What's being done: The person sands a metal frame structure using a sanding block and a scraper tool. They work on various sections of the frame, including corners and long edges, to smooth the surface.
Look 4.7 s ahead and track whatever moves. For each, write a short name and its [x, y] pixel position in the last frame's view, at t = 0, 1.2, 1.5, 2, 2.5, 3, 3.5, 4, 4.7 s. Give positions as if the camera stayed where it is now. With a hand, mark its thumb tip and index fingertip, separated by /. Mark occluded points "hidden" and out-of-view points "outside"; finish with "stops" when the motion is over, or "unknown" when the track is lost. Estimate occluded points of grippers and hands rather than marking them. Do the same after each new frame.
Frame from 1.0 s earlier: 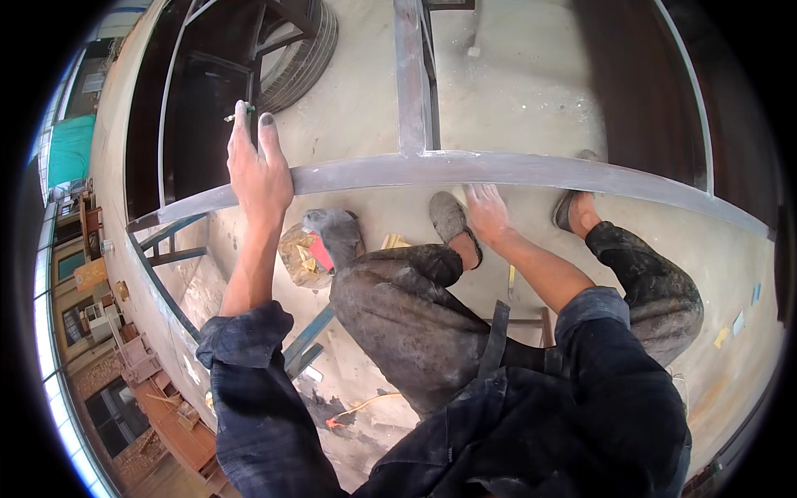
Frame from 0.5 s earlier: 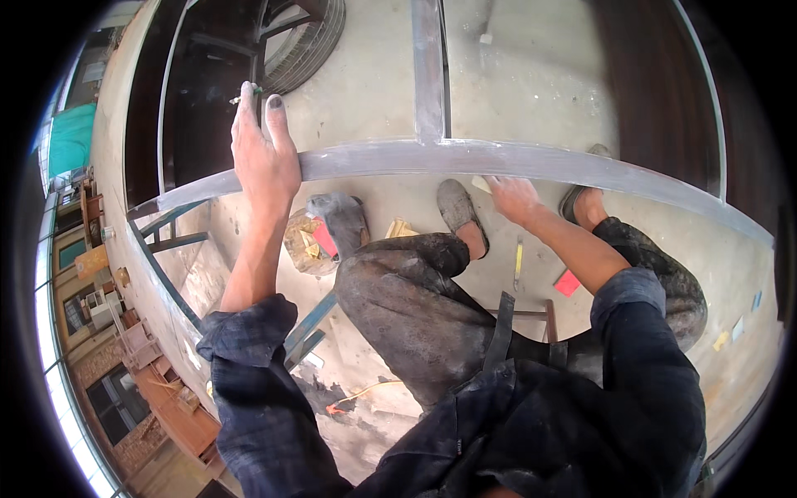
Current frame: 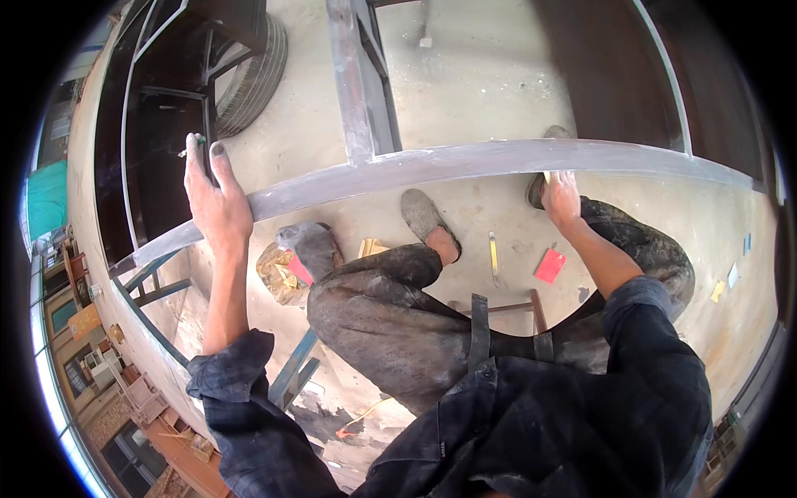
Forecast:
red sandpaper sheet: [549, 265] [549, 265] [549, 265] [549, 265] [552, 262] [544, 254] [597, 245] [568, 354] [570, 373]
pale blue-grey sandpaper piece: [547, 177] [567, 178] [571, 178] [513, 181] [494, 247] stops
cigarette: [186, 152] [183, 156] [182, 159] [186, 151] [189, 150] [192, 149] [196, 148] [481, 231] [483, 244]
left hand: [219, 148]/[194, 137] [210, 156]/[189, 143] [210, 157]/[189, 144] [214, 152]/[191, 138] [199, 153]/[181, 142] [210, 148]/[192, 138] [276, 142]/[201, 133] [515, 272]/[465, 217] [495, 270]/[473, 228]
right hand: [536, 188]/[535, 166] [548, 168]/[548, 168] [553, 173]/[558, 167] [509, 192]/[514, 170] [527, 269]/[547, 269] [536, 258]/[546, 259] [550, 220]/[531, 224] [569, 256]/[562, 244] [604, 234]/[549, 223]

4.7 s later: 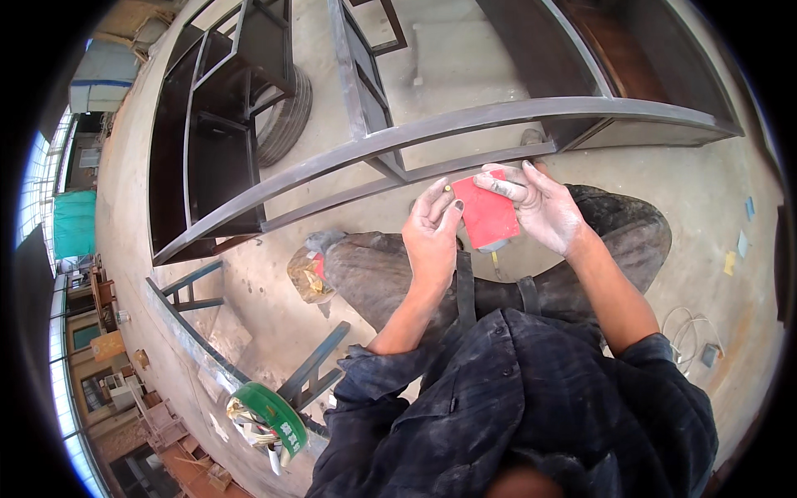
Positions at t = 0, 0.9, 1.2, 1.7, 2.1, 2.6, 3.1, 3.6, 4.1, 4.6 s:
red sandpaper sheet: [487, 209] [528, 223] [538, 224] [523, 212] [525, 231] [642, 163] [660, 112] [710, 121] [702, 117] [620, 93]
cigarette: [447, 189] [428, 168] [451, 185] [453, 195] [463, 205] [504, 119] [406, 81] [413, 82] stops
left hand: [457, 204]/[440, 182] [448, 186]/[423, 164] [462, 202]/[445, 178] [469, 212]/[445, 186] [473, 228]/[460, 194] [511, 152]/[495, 110] [425, 101]/[410, 77] [432, 99]/[418, 76] stops
right hand: [530, 160]/[490, 164] [513, 196]/[514, 206] [515, 200]/[509, 202] [510, 199]/[505, 190] [514, 209]/[488, 202] [598, 178]/[606, 144] [627, 133]/[625, 107] [698, 132]/[695, 115] [667, 121]/[665, 103] [584, 140]/[574, 110]

